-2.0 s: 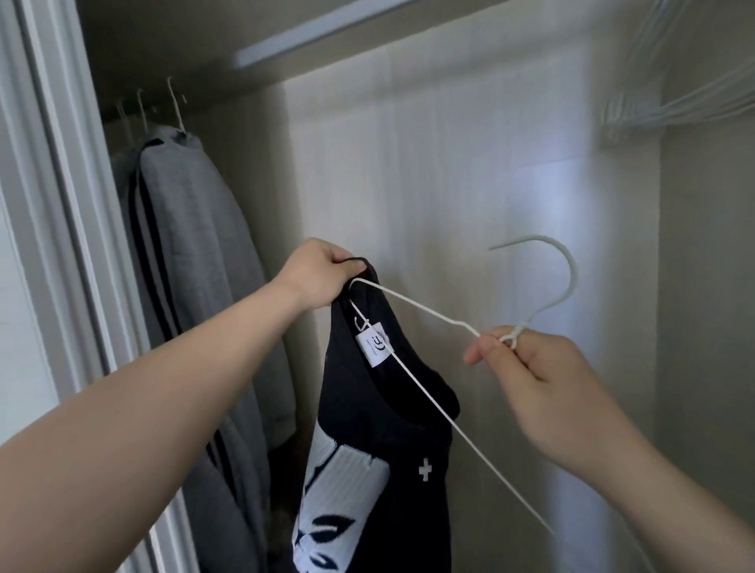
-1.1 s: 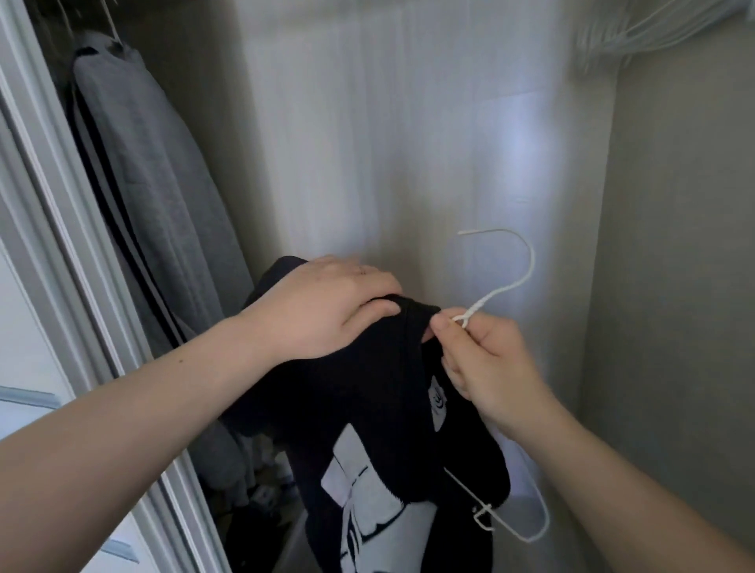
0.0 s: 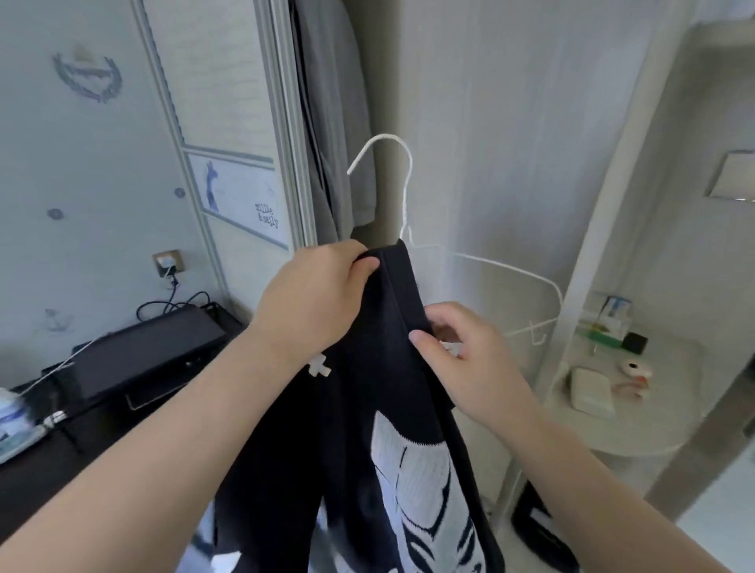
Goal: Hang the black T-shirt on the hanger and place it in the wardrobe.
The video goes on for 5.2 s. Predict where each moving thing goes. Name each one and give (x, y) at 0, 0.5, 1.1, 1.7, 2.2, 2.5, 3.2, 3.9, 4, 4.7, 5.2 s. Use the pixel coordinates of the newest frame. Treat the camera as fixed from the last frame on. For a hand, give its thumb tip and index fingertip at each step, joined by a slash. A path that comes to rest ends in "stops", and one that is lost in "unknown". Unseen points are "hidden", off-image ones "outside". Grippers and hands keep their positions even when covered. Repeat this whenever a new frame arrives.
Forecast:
black T-shirt with white print: (360, 425) outside outside outside outside outside outside outside outside outside outside
white wire hanger: (407, 240) (268, 438) outside (303, 560) (354, 543) (367, 523) (355, 568) outside outside (313, 521) (274, 494)
left hand: (370, 250)/(358, 277) (228, 473)/(232, 496) outside outside outside outside outside outside outside outside outside/(156, 571)
right hand: (411, 335)/(405, 326) outside (332, 546)/(345, 543) (295, 561)/(316, 565) (338, 541)/(353, 568) (352, 518)/(362, 553) (339, 567)/outside outside outside outside/(383, 559) (425, 543)/(427, 549)

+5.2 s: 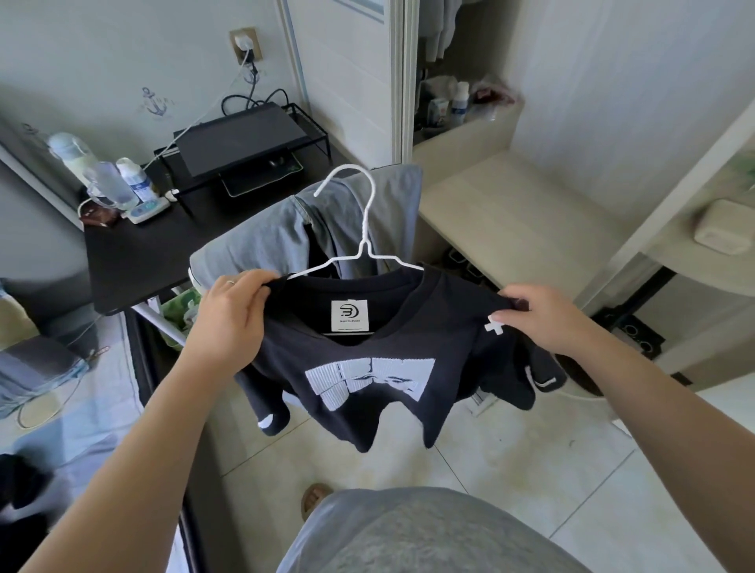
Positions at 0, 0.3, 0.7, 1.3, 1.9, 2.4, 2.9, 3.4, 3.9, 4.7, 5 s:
black T-shirt with white print: (377, 360) (370, 358) (378, 343) (380, 338) (522, 318) (562, 199) (549, 83) outside outside outside outside
white wire hanger: (365, 248) (358, 243) (346, 232) (400, 233) (550, 127) outside outside outside hidden hidden hidden
left hand: (258, 290)/(273, 281) (250, 283)/(267, 278) (248, 282)/(267, 276) (285, 257)/(303, 253) (444, 152)/(454, 149) (509, 26)/(528, 18) outside outside outside outside outside
right hand: (493, 318)/(495, 320) (506, 306)/(495, 296) (499, 285)/(502, 269) (490, 295)/(496, 294) (603, 246)/(587, 236) (638, 58)/(621, 62) outside outside outside outside outside

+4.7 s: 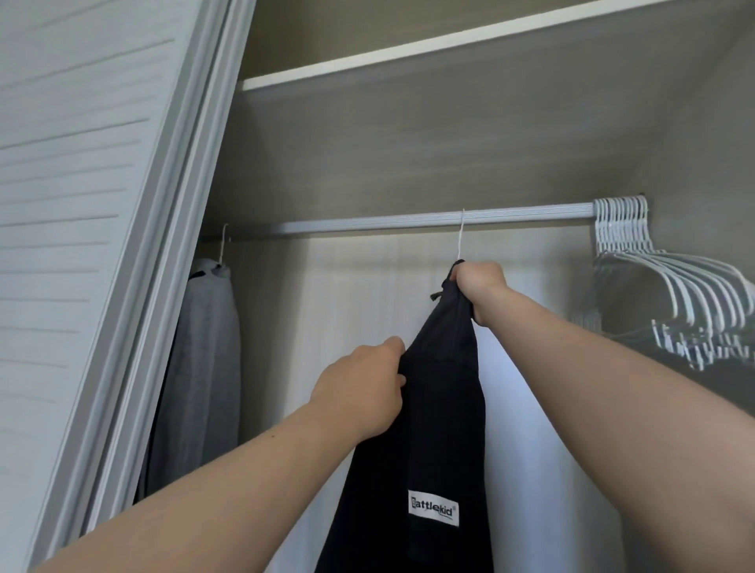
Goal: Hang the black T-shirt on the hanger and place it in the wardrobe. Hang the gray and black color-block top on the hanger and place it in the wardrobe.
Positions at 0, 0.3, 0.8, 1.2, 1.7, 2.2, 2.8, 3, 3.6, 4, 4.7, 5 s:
black T-shirt with white print: (425, 431) (428, 438) (407, 452) (284, 436) (217, 446) (235, 463) (235, 463) hidden hidden hidden hidden hidden
white wire hanger: (459, 254) (460, 256) (391, 255) (286, 258) (231, 260) (247, 266) hidden hidden hidden hidden hidden hidden
left hand: (398, 367)/(391, 370) (375, 376)/(372, 376) (355, 420)/(371, 344) (261, 397)/(269, 374) (201, 406)/(218, 382) (164, 459)/(177, 417) unknown
right hand: (456, 281)/(454, 280) (417, 309)/(434, 305) (376, 291)/(383, 305) (299, 285)/(306, 305) (216, 288)/(216, 289) (232, 328)/(241, 293) unknown

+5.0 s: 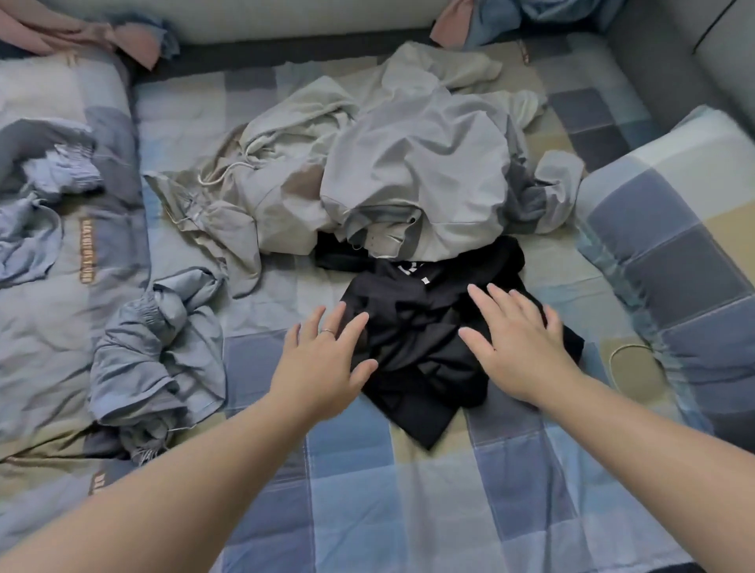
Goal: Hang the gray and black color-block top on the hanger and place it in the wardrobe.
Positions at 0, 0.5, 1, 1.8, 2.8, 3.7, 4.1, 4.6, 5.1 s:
gray and black color-block top: (425, 177) (425, 177) (424, 212) (355, 331) hidden hidden hidden hidden hidden
left hand: (372, 355)/(361, 309) (422, 267)/(419, 241) (418, 283)/(426, 283) (508, 538)/(416, 418) unknown
right hand: (464, 324)/(473, 283) (435, 264)/(441, 232) (442, 269)/(438, 233) (437, 273)/(436, 299) unknown

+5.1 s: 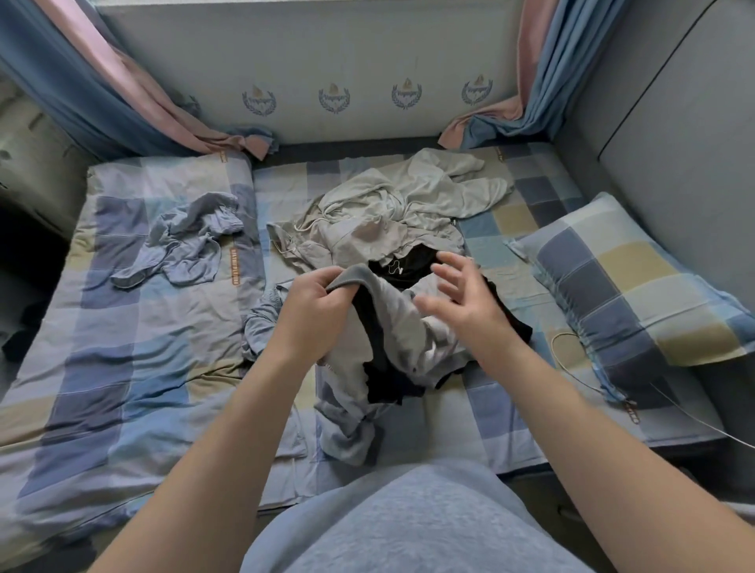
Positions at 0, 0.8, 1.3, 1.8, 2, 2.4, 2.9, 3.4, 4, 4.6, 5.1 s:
gray and black color-block top: (377, 348) (381, 341) (404, 357) (376, 353) (396, 375) (379, 352) (413, 344) (378, 333) (407, 320) (390, 322) (430, 291)
left hand: (356, 278)/(365, 295) (310, 250)/(320, 259) (372, 301)/(377, 298) (320, 273)/(325, 268) (407, 334)/(404, 283) (332, 272)/(356, 259) (435, 334)/(429, 280) (357, 270)/(384, 253) (406, 282)/(410, 291) (375, 240)/(379, 257) (442, 335)/(425, 314)
right hand: (416, 295)/(432, 258) (472, 335)/(459, 336) (417, 317)/(424, 309) (462, 311)/(448, 312) (400, 289)/(397, 292) (451, 334)/(451, 339) (436, 279)/(393, 263) (462, 292)/(469, 307) (463, 204)/(490, 185) (441, 319)/(445, 338) (457, 203)/(438, 202)

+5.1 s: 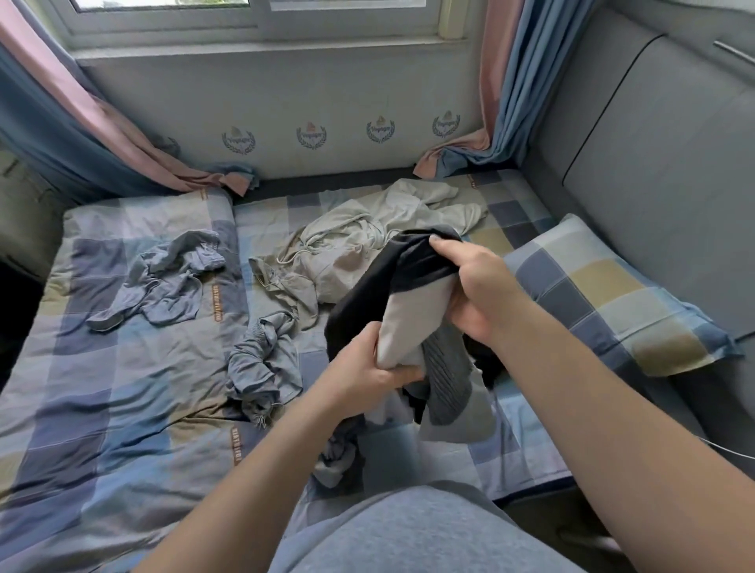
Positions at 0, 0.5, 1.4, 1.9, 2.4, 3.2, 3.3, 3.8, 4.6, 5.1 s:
gray and black color-block top: (407, 325) (354, 385) (405, 391) (422, 403) (399, 398) (406, 393) (402, 394) (427, 418) outside hidden
left hand: (421, 367)/(404, 346) (340, 317)/(357, 322) (396, 335)/(387, 328) (391, 351)/(393, 360) (355, 308)/(359, 324) (363, 367)/(373, 357) (338, 364)/(349, 351) (383, 385)/(382, 392) outside unknown
right hand: (427, 241)/(409, 241) (389, 382)/(391, 346) (419, 304)/(418, 319) (431, 318)/(433, 335) (391, 361)/(400, 345) (433, 321)/(404, 314) (460, 321)/(428, 311) (539, 382)/(512, 359) outside unknown

